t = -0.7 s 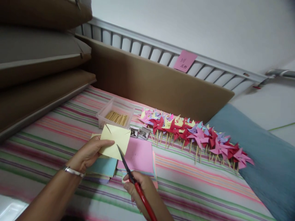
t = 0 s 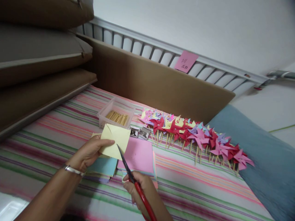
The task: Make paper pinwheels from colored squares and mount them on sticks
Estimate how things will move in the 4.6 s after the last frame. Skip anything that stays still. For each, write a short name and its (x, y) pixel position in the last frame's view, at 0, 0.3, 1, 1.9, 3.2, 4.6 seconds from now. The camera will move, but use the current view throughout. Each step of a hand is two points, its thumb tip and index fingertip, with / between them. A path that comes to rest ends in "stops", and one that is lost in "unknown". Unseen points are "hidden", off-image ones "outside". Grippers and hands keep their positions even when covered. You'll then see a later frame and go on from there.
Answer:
red-handled scissors: (134, 180) (134, 181) (149, 174) (154, 184) hidden hidden
yellow paper square with diagonal cuts: (114, 141) (114, 142) (110, 141) (130, 173) hidden outside
left hand: (118, 142)/(119, 138) (117, 142)/(119, 138) (112, 141)/(114, 139) (124, 178)/(129, 170) unknown
right hand: (123, 183)/(123, 183) (122, 183)/(123, 183) (140, 175)/(139, 168) (140, 175)/(144, 162) unknown

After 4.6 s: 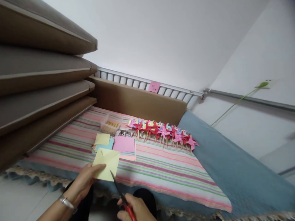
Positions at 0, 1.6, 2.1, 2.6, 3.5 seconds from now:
red-handled scissors: (125, 203) (149, 159) (147, 160) stops
yellow paper square with diagonal cuts: (106, 165) (124, 145) stops
left hand: (107, 163)/(108, 162) (115, 147)/(108, 134) (103, 131)/(93, 113) (83, 128)/(70, 107) (93, 132)/(83, 117)
right hand: (121, 216)/(117, 207) (144, 158)/(144, 149) (144, 140)/(155, 127) (146, 137)/(155, 122) (150, 144)/(156, 128)

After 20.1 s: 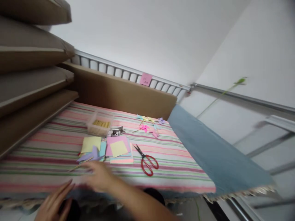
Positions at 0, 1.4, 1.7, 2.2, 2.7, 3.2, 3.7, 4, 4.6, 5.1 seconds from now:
hot pink pinwheel: (144, 128) (144, 128) (144, 128) (144, 128) (144, 128) (144, 128) (147, 116) (163, 119) (165, 129) (166, 125)
yellow pinwheel: (145, 118) (145, 118) (145, 118) (148, 119) (148, 118) (141, 125) (143, 118) (159, 118) (163, 125) (164, 122)
yellow pinwheel: (151, 120) (151, 120) (151, 120) (149, 124) (152, 130) (152, 130) (152, 130) (152, 130) (152, 130) hidden
lavender pinwheel: (161, 122) (161, 122) (161, 121) (155, 123) (150, 122) (145, 121) (168, 124) (170, 134) stops

